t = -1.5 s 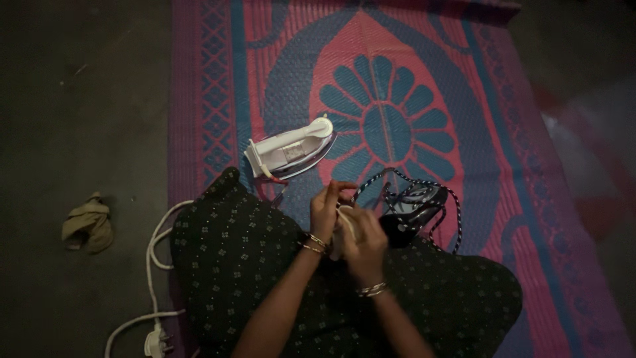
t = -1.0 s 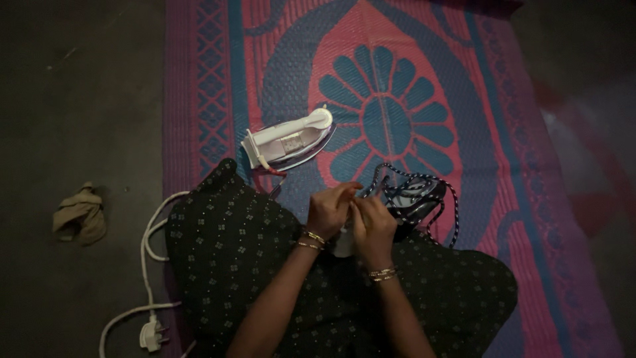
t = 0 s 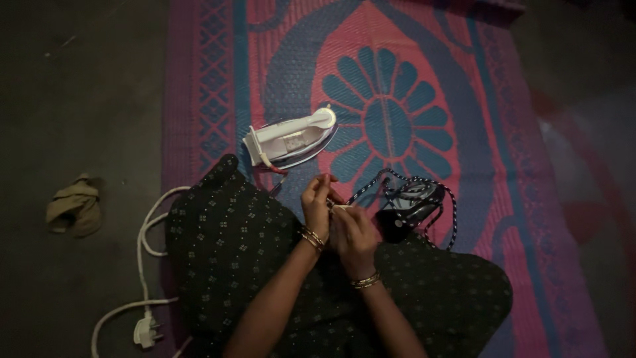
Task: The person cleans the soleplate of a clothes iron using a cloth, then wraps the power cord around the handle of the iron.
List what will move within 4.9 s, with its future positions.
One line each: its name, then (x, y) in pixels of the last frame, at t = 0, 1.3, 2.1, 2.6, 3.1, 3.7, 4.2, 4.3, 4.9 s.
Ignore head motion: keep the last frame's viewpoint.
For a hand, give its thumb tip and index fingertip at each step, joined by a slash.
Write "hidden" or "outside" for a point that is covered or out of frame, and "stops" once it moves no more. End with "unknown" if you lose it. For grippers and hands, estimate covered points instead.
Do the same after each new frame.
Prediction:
pale yellow and grey cloth: (338, 224) (337, 224) (343, 248) (358, 222) (367, 225) (350, 229) (357, 224) (357, 226) (351, 222)
black plug with braided cord: (333, 204) (331, 206) (345, 207) (348, 198) (346, 200) (346, 205) (349, 206) (350, 206) (343, 204)
left hand: (325, 175)/(335, 180) (328, 179)/(328, 175) (365, 204)/(362, 201) (349, 187)/(355, 184) (335, 181)/(349, 192) (338, 188)/(356, 196) (341, 196)/(354, 202) (342, 197)/(351, 204) (333, 182)/(347, 191)
right hand: (338, 216)/(340, 206) (344, 223)/(344, 207) (348, 219)/(337, 216) (367, 203)/(367, 197) (395, 209)/(392, 204) (356, 213)/(358, 200) (367, 207)/(363, 201) (367, 203)/(363, 197) (361, 211)/(362, 200)

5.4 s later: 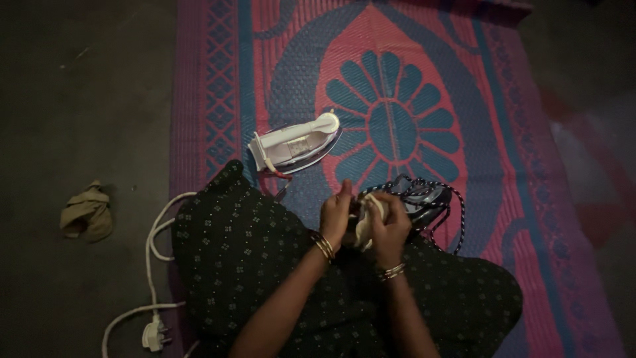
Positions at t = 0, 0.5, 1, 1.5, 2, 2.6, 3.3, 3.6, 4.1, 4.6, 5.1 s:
pale yellow and grey cloth: (366, 221) (348, 221) (348, 226) (346, 218) (353, 227) (355, 225) (365, 226) (354, 222) (366, 228) (359, 236) (358, 245)
black plug with braided cord: (354, 208) (339, 205) (340, 204) (337, 206) (339, 207) (344, 210) (349, 203) (355, 194) (353, 197) (353, 206) (354, 211)
left hand: (346, 183)/(354, 201) (335, 184)/(356, 192) (337, 182)/(356, 193) (337, 189)/(355, 194) (335, 186)/(361, 193) (338, 183)/(365, 191) (332, 176)/(362, 179) (341, 187)/(360, 177) (343, 189)/(361, 182) (341, 194)/(357, 193) (343, 197)/(360, 202)
right hand: (371, 203)/(375, 196) (350, 204)/(352, 194) (340, 225)/(342, 216) (344, 214)/(344, 204) (356, 219)/(359, 208) (356, 213)/(357, 199) (369, 213)/(372, 205) (353, 220)/(354, 208) (370, 218)/(373, 211) (365, 212)/(372, 204) (363, 212)/(368, 209)

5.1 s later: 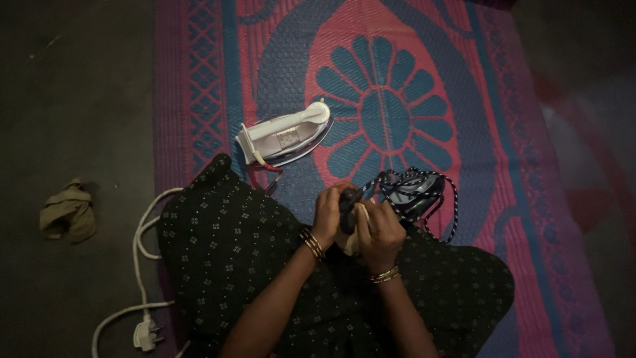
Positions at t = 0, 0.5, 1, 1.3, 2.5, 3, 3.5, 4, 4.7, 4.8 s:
pale yellow and grey cloth: (353, 237) (355, 238) (355, 239) (354, 239) (354, 239) (355, 236) (359, 232) (364, 237) (375, 225) (372, 225)
black plug with braided cord: (349, 202) (350, 203) (351, 202) (350, 202) (350, 202) (352, 201) (358, 202) (362, 203) stops
left hand: (338, 187)/(355, 192) (339, 188)/(356, 197) (339, 188)/(356, 197) (339, 187)/(357, 196) (340, 188)/(351, 195) (340, 189)/(354, 194) (351, 186)/(363, 196) (355, 190)/(359, 202) (354, 186)/(366, 203) (357, 188)/(370, 203)
right hand: (358, 204)/(363, 201) (359, 205)/(367, 204) (357, 207)/(364, 207) (358, 209)/(365, 208) (359, 207)/(365, 204) (360, 206)/(366, 203) (373, 203)/(377, 196) (360, 209)/(366, 197) (394, 207)/(401, 195) (383, 211)/(392, 201)

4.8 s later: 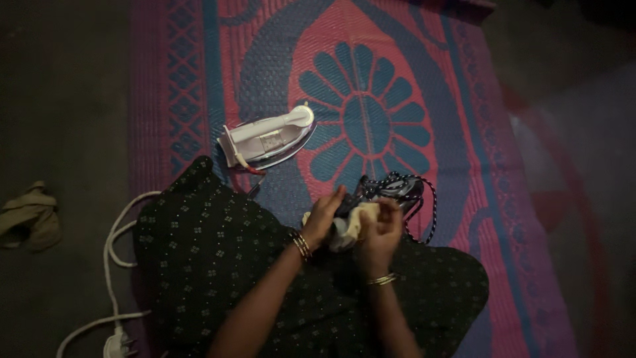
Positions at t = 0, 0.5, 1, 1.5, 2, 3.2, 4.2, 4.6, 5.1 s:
pale yellow and grey cloth: (354, 225) (341, 226) (351, 228) (358, 226) (381, 233) (344, 226) (349, 230) (340, 231) (340, 223)
black plug with braided cord: (347, 206) (346, 203) (352, 207) (350, 199) (332, 193) (351, 192) (351, 204) (350, 202) (355, 198)
left hand: (340, 189)/(352, 204) (343, 190)/(352, 203) (347, 193)/(361, 203) (345, 190)/(359, 188) (349, 195)/(340, 177) (352, 202)/(349, 173) (340, 216)/(351, 185) (352, 212)/(345, 184) (347, 207)/(348, 185)
right hand: (365, 211)/(374, 202) (352, 211)/(356, 205) (372, 209)/(378, 206) (380, 221)/(376, 218) (434, 235)/(420, 214) (346, 225)/(354, 204) (357, 226)/(357, 207) (345, 230)/(346, 213) (343, 219)/(353, 201)

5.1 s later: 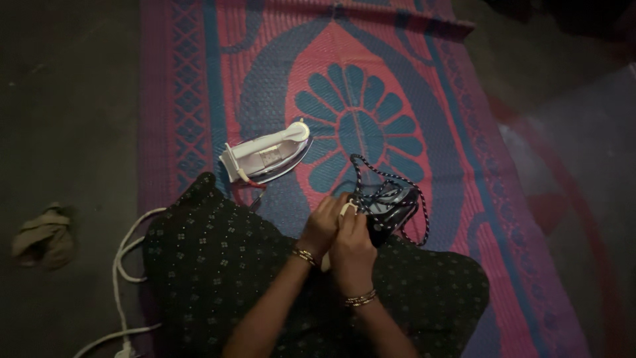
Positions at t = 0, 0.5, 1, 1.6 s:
pale yellow and grey cloth: (339, 229) (338, 241) (354, 226) (349, 230)
black plug with braided cord: (352, 204) (349, 210) (345, 205) (334, 206)
right hand: (341, 224)/(349, 206) (343, 232)/(344, 220) (363, 219)/(364, 200) (349, 219)/(353, 210)

